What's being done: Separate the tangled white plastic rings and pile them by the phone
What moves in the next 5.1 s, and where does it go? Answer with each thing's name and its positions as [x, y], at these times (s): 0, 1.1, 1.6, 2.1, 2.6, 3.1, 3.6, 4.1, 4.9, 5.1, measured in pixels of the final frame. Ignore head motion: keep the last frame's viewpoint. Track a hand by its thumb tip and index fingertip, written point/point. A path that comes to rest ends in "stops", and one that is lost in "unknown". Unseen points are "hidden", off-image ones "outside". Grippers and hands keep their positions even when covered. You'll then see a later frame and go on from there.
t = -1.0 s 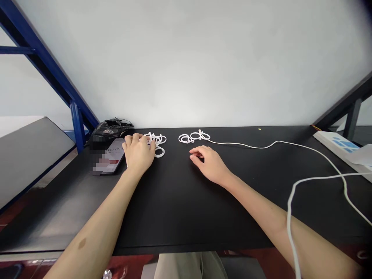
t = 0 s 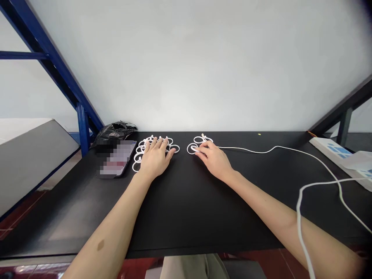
white plastic ring: [194, 148] [194, 159] [194, 163] [204, 157] [196, 154] [190, 152] [193, 155] [192, 154] hidden hidden
white plastic ring: [192, 149] [193, 161] [194, 165] [192, 167] [192, 167] [192, 167] [192, 167] [192, 167] [191, 157] [192, 156]
left hand: [173, 149]/[168, 140] [194, 160]/[184, 158] [199, 168]/[188, 161] [197, 162]/[196, 164] [187, 149]/[191, 156] [186, 152]/[184, 151] [188, 155]/[187, 155] [186, 153]/[185, 152] [154, 144]/[150, 145] [181, 155]/[179, 145]
right hand: [197, 152]/[194, 151] [197, 156]/[191, 159] [196, 158]/[190, 163] [204, 151]/[199, 149] [206, 154]/[195, 153] [198, 156]/[198, 153] [197, 159]/[194, 153] [198, 155]/[193, 150] [197, 161]/[193, 156] [197, 159]/[196, 158]

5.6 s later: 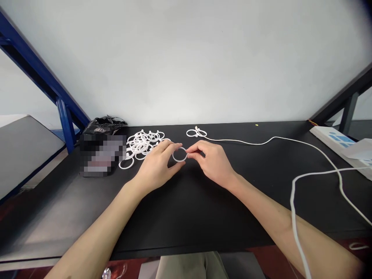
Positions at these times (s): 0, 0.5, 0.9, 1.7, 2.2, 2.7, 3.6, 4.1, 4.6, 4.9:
white plastic ring: [202, 133] [202, 133] [201, 132] [185, 158] [184, 158] [182, 156] hidden hidden hidden hidden
white plastic ring: [192, 133] [192, 133] [192, 133] [192, 133] [192, 133] [192, 133] [182, 149] [177, 151] [176, 151] hidden
left hand: [182, 161]/[183, 146] [161, 145]/[155, 135] [168, 146]/[165, 139] [192, 166]/[188, 155] [193, 165]/[186, 155] [191, 162]/[183, 150] [181, 158]/[180, 139] [181, 157]/[180, 144] [180, 158]/[178, 145] [163, 144]/[155, 132]
right hand: [189, 154]/[186, 155] [196, 147]/[195, 139] [196, 144]/[192, 141] [182, 153]/[185, 154] [182, 151]/[184, 156] [186, 146]/[185, 148] [190, 151]/[182, 149] [186, 154]/[183, 152] [187, 154]/[185, 157] [187, 154]/[184, 149]

